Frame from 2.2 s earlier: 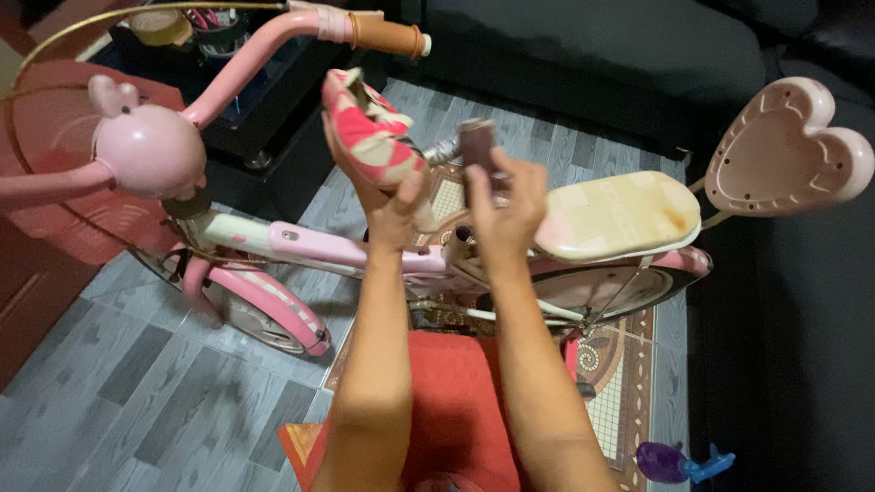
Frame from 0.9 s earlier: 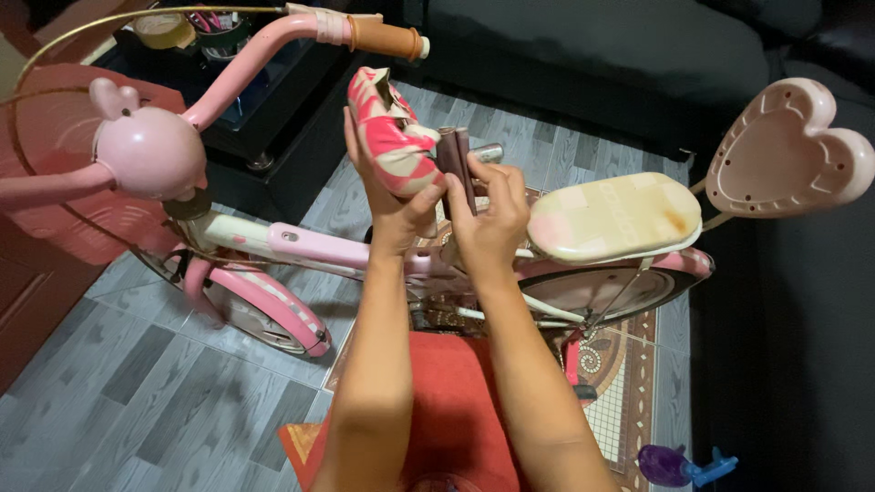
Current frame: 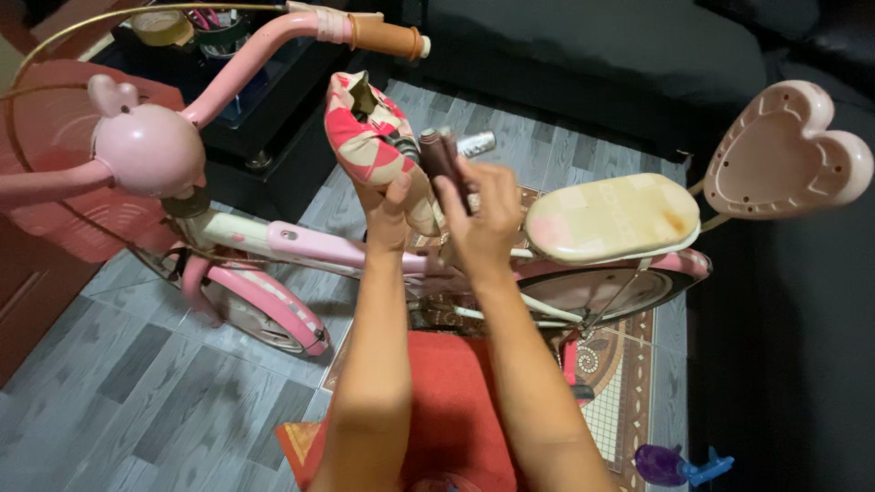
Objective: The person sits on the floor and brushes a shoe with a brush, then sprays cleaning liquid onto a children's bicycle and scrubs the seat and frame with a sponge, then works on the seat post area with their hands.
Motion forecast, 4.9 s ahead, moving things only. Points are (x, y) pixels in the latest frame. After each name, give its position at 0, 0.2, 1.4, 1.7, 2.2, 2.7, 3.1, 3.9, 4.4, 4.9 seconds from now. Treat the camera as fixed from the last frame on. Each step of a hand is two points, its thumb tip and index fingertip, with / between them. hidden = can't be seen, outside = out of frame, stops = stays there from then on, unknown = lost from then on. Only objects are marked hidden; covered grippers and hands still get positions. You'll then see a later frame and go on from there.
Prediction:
pink and cream bicycle saddle with metal post: (379, 142) (377, 139) (398, 142) (381, 138) (373, 138) (372, 136) (370, 137) (380, 139) (391, 139) (411, 144)
folded dark brown sandpaper: (443, 168) (479, 157) (492, 159) (465, 161) (485, 157) (484, 158) (482, 158) (487, 159) stops
left hand: (406, 178)/(358, 128) (410, 175)/(340, 128) (450, 198)/(345, 115) (428, 188)/(338, 117) (417, 189)/(327, 117) (416, 186)/(332, 117) (412, 187)/(336, 125) (431, 190)/(332, 111) (447, 191)/(339, 112) (460, 201)/(355, 112)
right hand: (445, 184)/(466, 163) (474, 165)/(497, 148) (488, 162)/(511, 147) (463, 170)/(484, 153) (480, 162)/(503, 150) stops

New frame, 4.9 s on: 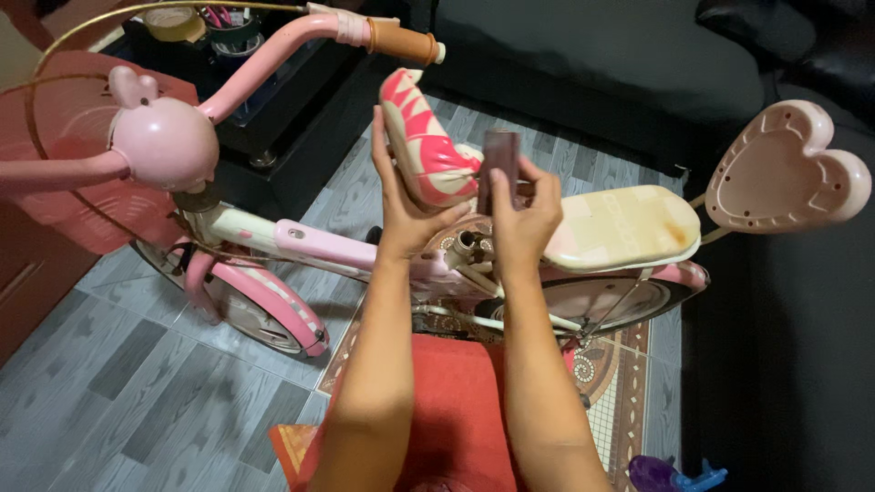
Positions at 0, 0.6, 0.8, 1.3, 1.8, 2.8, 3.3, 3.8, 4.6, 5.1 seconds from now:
pink and cream bicycle saddle with metal post: (428, 148) (424, 144) (418, 144) (411, 147) (398, 147) (388, 152) (385, 151) (389, 146) (405, 148) (404, 150)
folded dark brown sandpaper: (499, 171) (476, 168) (503, 171) (485, 172) (458, 174) (489, 166) (490, 165) (478, 170) (487, 176) (461, 181)
left hand: (474, 206)/(374, 113) (468, 206)/(375, 109) (467, 203)/(368, 115) (462, 199)/(358, 116) (433, 181)/(353, 119) (395, 168)/(367, 132) (395, 168)/(376, 130) (426, 182)/(349, 125) (446, 196)/(360, 131) (445, 187)/(360, 121)
right hand: (496, 170)/(518, 156) (477, 179)/(497, 161) (501, 171)/(523, 157) (482, 174)/(505, 161) (458, 184)/(483, 165) (482, 173)/(508, 157) (484, 172)/(512, 158) (474, 179)/(497, 161) (483, 184)/(506, 170) (464, 189)/(487, 172)

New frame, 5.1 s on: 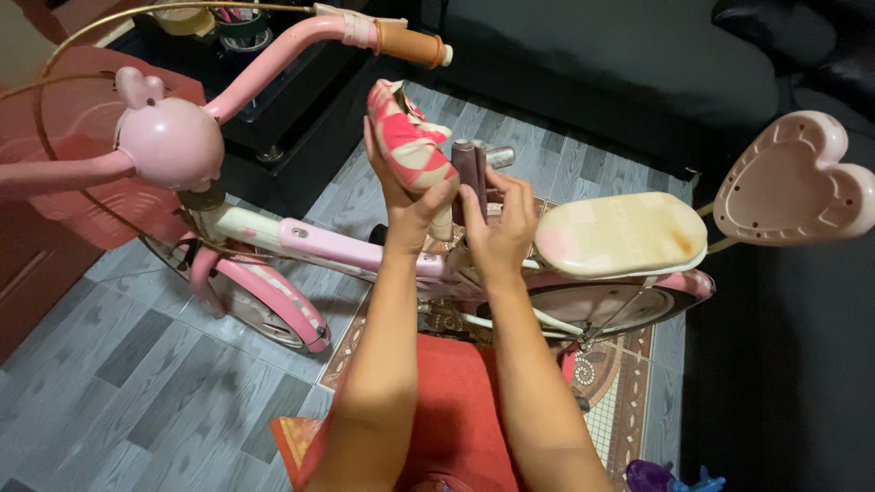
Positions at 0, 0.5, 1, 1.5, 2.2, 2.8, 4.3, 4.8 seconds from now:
pink and cream bicycle saddle with metal post: (413, 146) (410, 139) (410, 140) (408, 141) (412, 143) (437, 135) (440, 164) (440, 162)
folded dark brown sandpaper: (469, 179) (499, 166) (504, 172) (468, 174) (485, 173) (512, 170) (492, 171) (523, 168)
left hand: (452, 184)/(369, 116) (449, 184)/(366, 116) (451, 188)/(368, 118) (448, 180)/(366, 113) (445, 180)/(370, 118) (457, 211)/(419, 124) (450, 179)/(431, 115) (451, 180)/(424, 108)
right hand: (472, 187)/(495, 170) (493, 174)/(517, 159) (498, 174)/(523, 163) (472, 181)/(496, 166) (482, 181)/(506, 164) (513, 173)/(531, 157) (493, 177)/(513, 165) (517, 171)/(538, 163)

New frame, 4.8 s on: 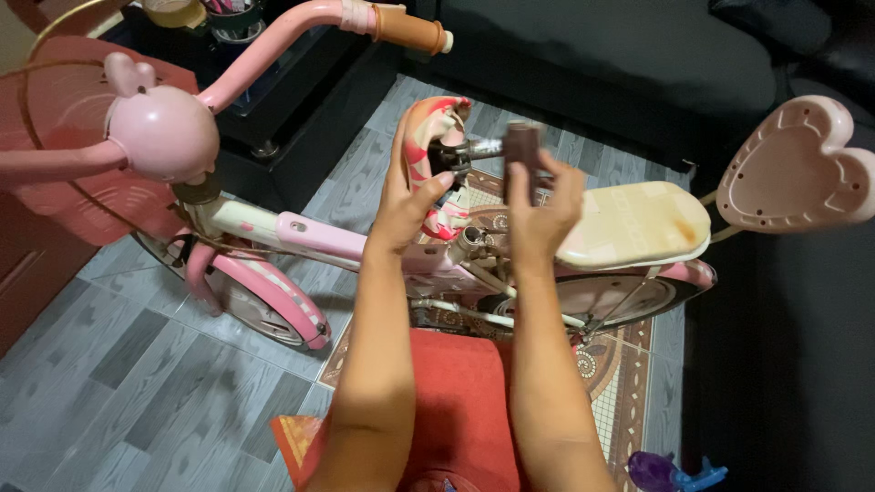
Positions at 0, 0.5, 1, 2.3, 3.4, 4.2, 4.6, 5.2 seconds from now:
pink and cream bicycle saddle with metal post: (436, 160) (444, 156) (446, 158) (465, 153) (419, 188) stops
folded dark brown sandpaper: (521, 163) (536, 162) (492, 165) (528, 160) (465, 176) (463, 174) (459, 178) (493, 161)
left hand: (448, 178)/(418, 105) (459, 178)/(422, 103) (459, 180)/(421, 102) (453, 217)/(442, 118) (397, 140)/(409, 122) (412, 147)/(412, 134) (408, 151)/(407, 131) (420, 158)/(418, 127)
right hand: (514, 166)/(535, 157) (529, 162)/(554, 157) (490, 170)/(514, 160) (527, 164)/(551, 149) (466, 185)/(485, 165) (464, 179)/(482, 158) (460, 185)/(476, 162) (488, 170)/(511, 148)

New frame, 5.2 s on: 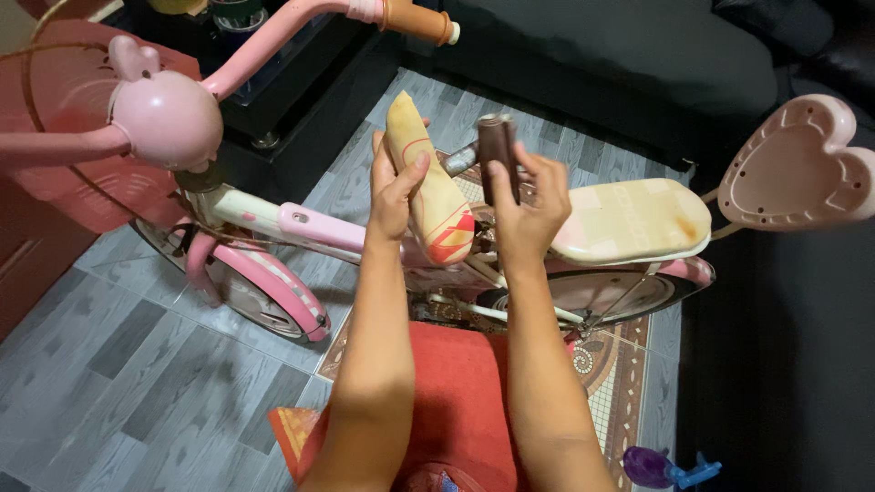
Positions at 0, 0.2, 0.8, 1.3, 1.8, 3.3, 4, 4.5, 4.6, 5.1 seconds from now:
folded dark brown sandpaper: (498, 159) (467, 171) (487, 165) (459, 172) (484, 164) (464, 175) (504, 157) (480, 163) (459, 177) (469, 175)
left hand: (424, 154)/(423, 122) (415, 158)/(405, 123) (423, 164)/(415, 120) (413, 161)/(400, 117) (408, 156)/(394, 114) (414, 151)/(409, 123) (412, 150)/(409, 120) (412, 152)/(407, 124) (411, 150)/(407, 123) (424, 155)/(422, 129)
right hand: (493, 167)/(517, 145) (467, 179)/(484, 153) (480, 174)/(496, 153) (462, 185)/(479, 162) (480, 175)/(501, 156) (464, 188)/(478, 167) (500, 161)/(523, 144) (479, 174)/(499, 151) (459, 188)/(474, 162) (469, 184)/(486, 160)

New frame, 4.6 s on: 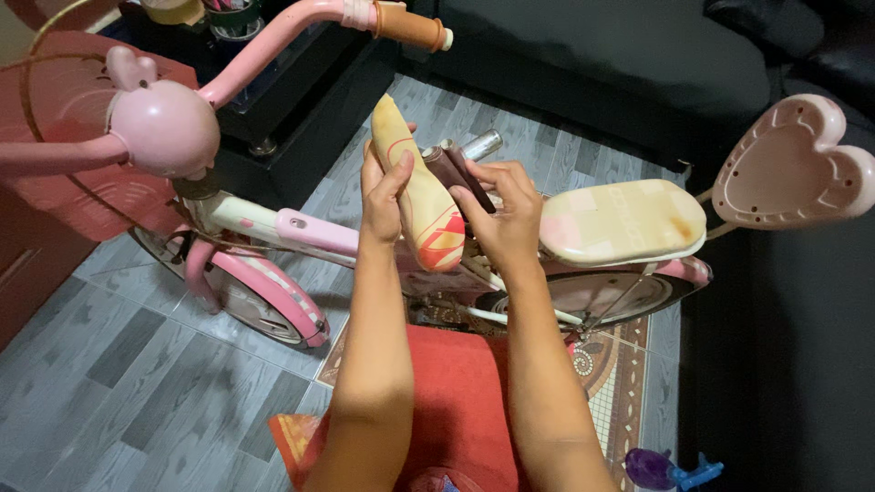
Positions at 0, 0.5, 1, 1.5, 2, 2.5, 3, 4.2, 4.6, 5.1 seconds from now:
pink and cream bicycle saddle with metal post: (420, 189) (426, 189) (427, 187) (424, 187) (416, 186) (422, 187) (415, 188) (412, 212) (431, 191) (460, 162)
folded dark brown sandpaper: (455, 179) (466, 177) (475, 171) (493, 165) (490, 163) (481, 167) (453, 178) (488, 178) (514, 171) (531, 168)
left hand: (407, 154)/(404, 127) (421, 158)/(418, 133) (419, 158)/(417, 129) (417, 160)/(415, 132) (407, 155)/(404, 123) (417, 158)/(413, 128) (406, 158)/(399, 127) (389, 142)/(416, 154) (422, 180)/(423, 128) (477, 235)/(444, 117)
right hand: (456, 190)/(470, 165) (465, 186)/(482, 162) (472, 178)/(490, 157) (491, 170)/(511, 150) (488, 167)/(510, 147) (479, 171)/(499, 153) (453, 191)/(468, 168) (491, 182)/(506, 159) (520, 167)/(532, 159) (543, 165)/(551, 161)

